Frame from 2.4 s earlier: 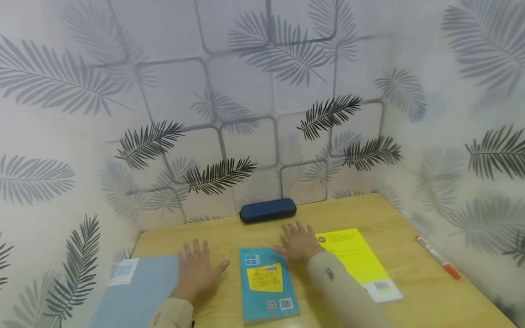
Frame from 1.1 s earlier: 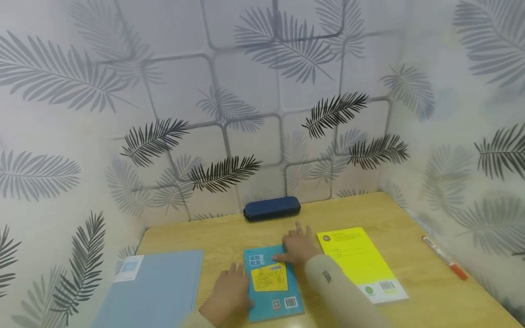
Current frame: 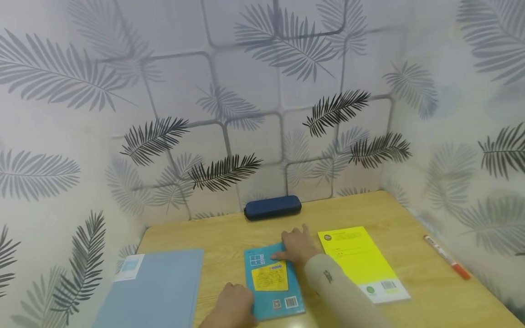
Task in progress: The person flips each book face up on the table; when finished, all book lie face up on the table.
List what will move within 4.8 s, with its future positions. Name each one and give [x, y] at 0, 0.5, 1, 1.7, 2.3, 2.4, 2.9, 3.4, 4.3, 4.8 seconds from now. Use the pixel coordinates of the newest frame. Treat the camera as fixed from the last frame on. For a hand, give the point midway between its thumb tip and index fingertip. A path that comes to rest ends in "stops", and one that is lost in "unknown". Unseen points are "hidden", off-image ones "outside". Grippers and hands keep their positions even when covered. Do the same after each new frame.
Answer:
teal book with cartoon cover: [273, 280] [273, 279] [272, 279] [270, 276] [269, 272] [268, 272] [266, 269] [265, 262] [266, 254] [264, 258]
left hand: [255, 305] [256, 310] [261, 313] [263, 306] [267, 288] [274, 287] [281, 291] [269, 278] [259, 269] [250, 268]
right hand: [278, 242] [277, 235] [280, 232] [281, 232] [283, 230] [282, 229] [280, 227] [281, 223] [277, 213] [276, 211]

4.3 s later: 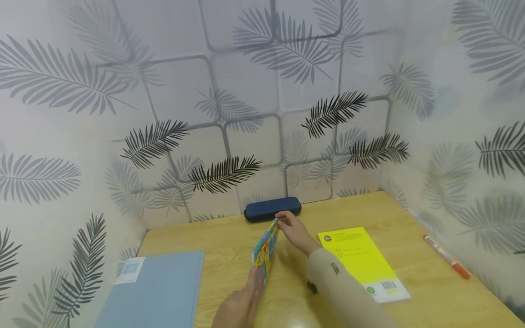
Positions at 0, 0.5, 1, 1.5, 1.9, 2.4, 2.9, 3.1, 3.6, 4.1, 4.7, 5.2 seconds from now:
teal book with cartoon cover: [266, 255] [265, 259] [265, 262] [267, 267] [267, 272] [268, 275] [269, 280] stops
left hand: [259, 270] [250, 269] [248, 269] [247, 271] [245, 274] [245, 277] [252, 285] [253, 287] [246, 291] [246, 290] [239, 280] [242, 271]
right hand: [277, 215] [275, 213] [276, 217] [276, 223] [277, 229] [278, 232] [279, 236] [279, 237] [279, 239] [280, 240] [283, 237] [289, 255]

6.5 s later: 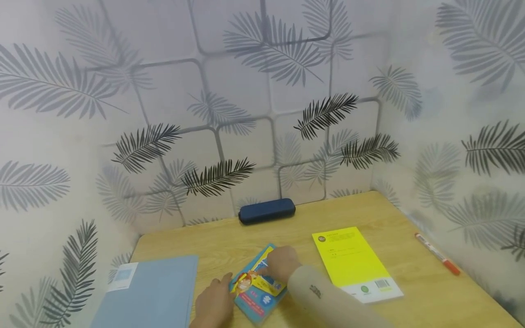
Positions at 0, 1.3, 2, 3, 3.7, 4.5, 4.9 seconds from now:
left hand: [239, 274] [256, 291] [254, 291] [301, 274] [338, 290] [340, 295] [340, 297]
right hand: [270, 265] [251, 260] [252, 256] [317, 228] [343, 230] stops

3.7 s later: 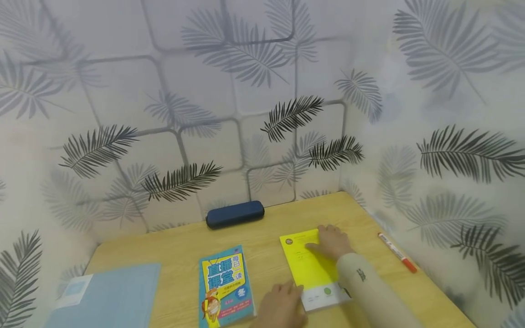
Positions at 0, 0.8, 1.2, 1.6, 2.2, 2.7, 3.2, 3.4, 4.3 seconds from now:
yellow and white book: [317, 264] [317, 264] [317, 264] [317, 263] [319, 261] [321, 263] [317, 262] [317, 261] [314, 252]
left hand: [304, 293] [306, 298] [306, 300] [305, 299] [305, 298] [305, 299] [305, 300] [305, 298] [301, 277]
right hand: [311, 231] [310, 232] [309, 231] [308, 227] [312, 221] [315, 216] [317, 215] [318, 215] [321, 211]

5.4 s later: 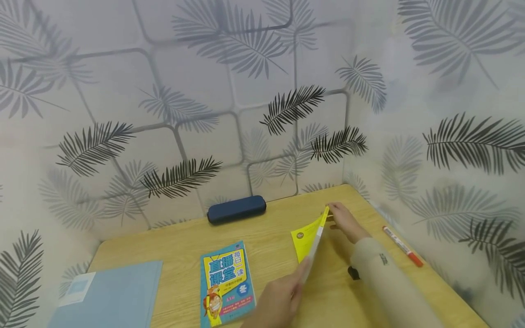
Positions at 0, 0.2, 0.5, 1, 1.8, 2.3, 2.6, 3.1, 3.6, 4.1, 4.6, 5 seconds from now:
yellow and white book: [313, 244] [313, 242] [314, 238] [312, 241] [312, 250] [313, 254] [313, 257] [314, 261] stops
left hand: [305, 264] [303, 263] [299, 261] [294, 258] [293, 261] [292, 266] [292, 270] [294, 274] [306, 293] [298, 281] [303, 287] [291, 267]
right hand: [323, 202] [322, 198] [320, 194] [318, 193] [321, 203] [324, 213] [322, 215] [324, 220] [323, 221] [322, 223] [323, 222] [331, 224]

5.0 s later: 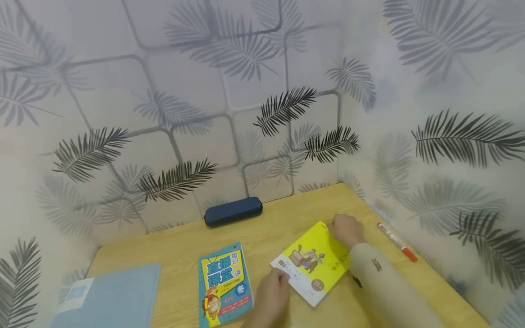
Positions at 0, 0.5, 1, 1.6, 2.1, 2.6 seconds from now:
left hand: [288, 266] [285, 254] [284, 256] [287, 272] [300, 295] [310, 301]
right hand: [327, 223] [330, 234] [329, 239] [325, 238] [318, 237] [314, 228]

